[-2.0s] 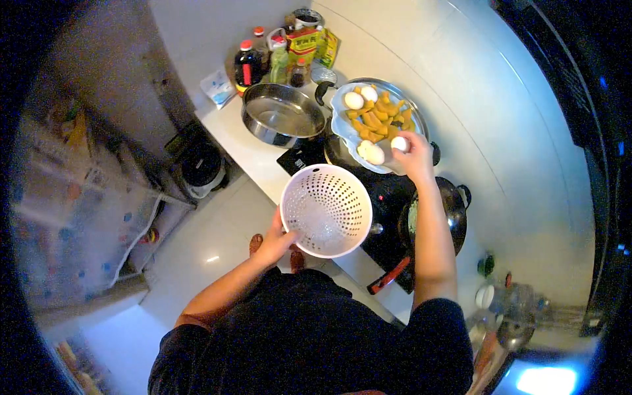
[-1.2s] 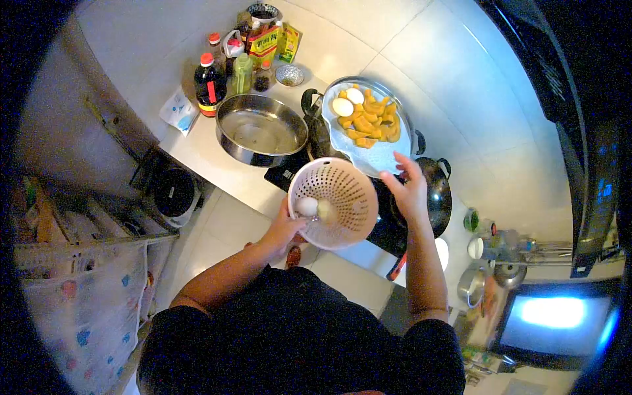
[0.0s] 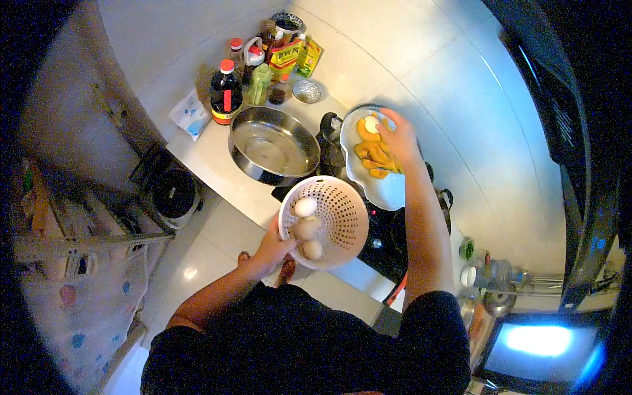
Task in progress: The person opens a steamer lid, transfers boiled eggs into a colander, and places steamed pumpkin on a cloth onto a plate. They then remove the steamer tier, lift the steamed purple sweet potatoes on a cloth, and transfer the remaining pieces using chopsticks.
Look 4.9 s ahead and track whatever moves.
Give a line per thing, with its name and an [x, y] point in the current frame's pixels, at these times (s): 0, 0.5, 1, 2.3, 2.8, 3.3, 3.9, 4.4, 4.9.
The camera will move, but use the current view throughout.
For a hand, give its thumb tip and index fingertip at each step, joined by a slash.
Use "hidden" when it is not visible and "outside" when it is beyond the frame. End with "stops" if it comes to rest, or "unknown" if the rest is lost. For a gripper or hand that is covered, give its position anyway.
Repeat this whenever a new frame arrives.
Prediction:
pink plastic colander: [323, 222] [321, 218] [323, 216] [412, 308] [434, 341] [452, 298] [458, 294] stops
small white egg: [305, 207] [301, 201] [306, 199] [424, 294] [441, 337] hidden hidden hidden hidden
large cream egg: [307, 227] [302, 223] [302, 220] [406, 305] [432, 337] hidden hidden hidden hidden
pale boiled egg: [312, 249] [309, 246] [309, 242] [392, 324] [427, 352] hidden hidden hidden hidden
white boiled egg: [372, 123] [376, 131] [371, 125] [395, 321] [426, 350] hidden hidden hidden hidden
white steamer cloth with pumpkin slices: [376, 158] [376, 158] [376, 158] [376, 158] [376, 158] [376, 158] [376, 158] [382, 152] [382, 140]
left hand: [295, 242]/[288, 210] [292, 242]/[283, 207] [295, 241]/[287, 206] [391, 329]/[399, 305] [400, 353]/[403, 347] [422, 336]/[422, 332] [392, 326]/[390, 321] [387, 220]/[390, 212] [403, 173]/[397, 170]
right hand: [383, 127]/[383, 113] [399, 124]/[389, 109] [375, 133]/[365, 114] [417, 343]/[415, 335] [434, 359]/[432, 355] [444, 308]/[445, 305] [451, 296]/[452, 294] [440, 257]/[441, 251] [435, 186]/[427, 186]

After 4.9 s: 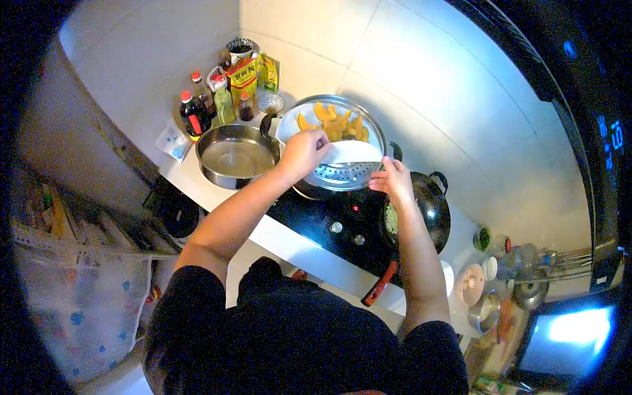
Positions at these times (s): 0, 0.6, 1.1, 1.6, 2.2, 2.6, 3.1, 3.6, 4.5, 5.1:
white steamer cloth with pumpkin slices: [334, 128] [332, 139] [334, 145] [331, 145] [337, 152] [340, 145] [342, 143] [346, 145] [358, 145] [464, 259]
left hand: [329, 147]/[323, 146] [322, 171]/[319, 167] [282, 116]/[279, 115] [298, 120]/[294, 117] [331, 166]/[331, 147] [317, 195]/[340, 169] [328, 178]/[336, 167] [313, 157]/[314, 151] [331, 127]/[325, 124] [464, 253]/[463, 251]
right hand: [386, 158]/[382, 162] [375, 142]/[382, 149] [376, 140]/[377, 134] [375, 146]/[372, 143] [360, 143]/[358, 142] [362, 140]/[363, 140] [369, 129]/[367, 130] [359, 133]/[369, 133] [381, 133]/[383, 140] [480, 260]/[479, 263]

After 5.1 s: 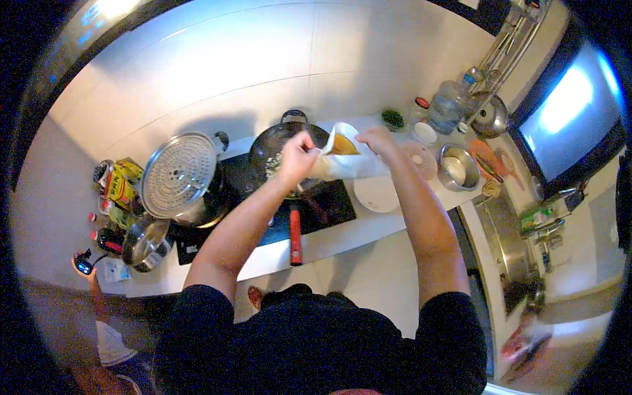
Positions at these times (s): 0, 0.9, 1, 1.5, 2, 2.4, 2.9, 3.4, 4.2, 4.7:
white steamer cloth with pumpkin slices: [342, 153] [382, 175] [382, 175] [384, 175] [383, 178] [380, 181] [376, 193] [376, 191] [376, 191] [372, 187]
left hand: [315, 151]/[310, 151] [383, 176]/[381, 178] [382, 176]/[379, 179] [387, 186]/[383, 187] [388, 192]/[385, 193] [381, 199]/[379, 199] [389, 207]/[379, 200] [385, 213]/[368, 210] [373, 281]/[366, 280] [334, 321]/[328, 318]
right hand: [356, 140]/[361, 142] [385, 164]/[389, 162] [382, 164]/[386, 163] [388, 164]/[386, 163] [404, 169]/[401, 166] [391, 164]/[386, 159] [382, 189]/[379, 189] [387, 172]/[384, 170] [389, 210]/[385, 214] [384, 207]/[380, 207]

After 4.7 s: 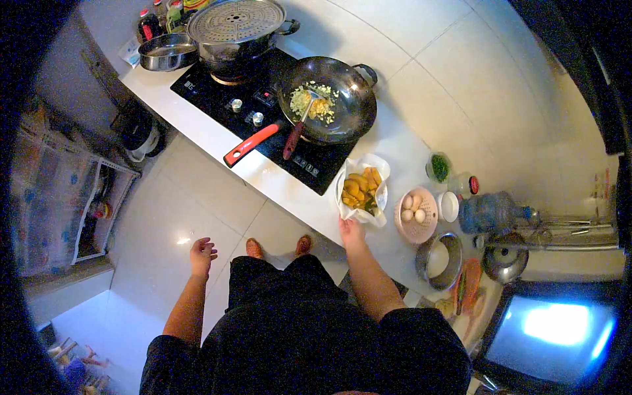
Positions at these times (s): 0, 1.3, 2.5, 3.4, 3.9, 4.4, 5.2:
white steamer cloth with pumpkin slices: [362, 190] [402, 147] stops
white plate: [362, 193] [401, 149] stops
left hand: [210, 245]/[209, 239] [186, 240]/[183, 233] [166, 176]/[166, 172] [241, 268]/[247, 260] [275, 254]/[276, 247] [313, 260]/[315, 252] [221, 322]/[215, 317]
right hand: [352, 216]/[350, 212] [304, 220]/[304, 211] [267, 288]/[272, 283] [250, 376]/[253, 376] [293, 365]/[296, 365] [328, 362]/[332, 360] [329, 307]/[330, 302]

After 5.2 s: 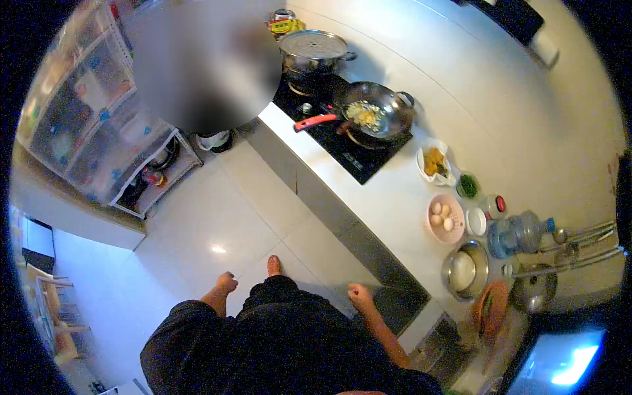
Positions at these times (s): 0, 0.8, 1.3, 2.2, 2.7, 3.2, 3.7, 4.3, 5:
left hand: [236, 282]/[233, 277] [215, 234]/[212, 234] [232, 156]/[231, 159] [217, 93]/[212, 95] [218, 133]/[218, 132] [226, 144]/[225, 144] [243, 179]/[242, 178] [306, 205]/[304, 203] [372, 265]/[370, 265]
right hand: [348, 294]/[351, 290] [315, 214]/[316, 212] [302, 180]/[303, 179] [268, 173]/[271, 174] [267, 177]/[271, 179] [261, 203]/[264, 205] [270, 288]/[274, 288] [270, 306]/[273, 309] [359, 391]/[355, 387]

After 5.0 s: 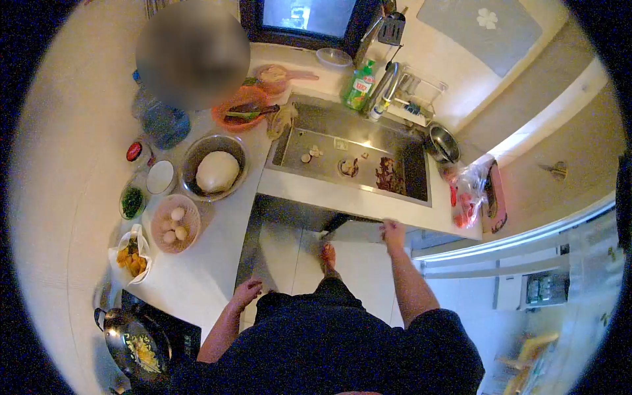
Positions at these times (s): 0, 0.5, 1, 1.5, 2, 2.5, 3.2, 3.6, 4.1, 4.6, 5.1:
small grey dishcloth: [412, 87] [412, 87] [417, 65] [395, 189] outside outside outside outside outside stops
left hand: [260, 285]/[261, 282] [278, 286]/[276, 286] [301, 302]/[298, 302] [300, 272]/[287, 269] outside outside outside outside stops
right hand: [386, 220]/[383, 224] [413, 93]/[420, 91] [427, 66]/[428, 70] [341, 121]/[340, 120] outside outside outside outside outside stops

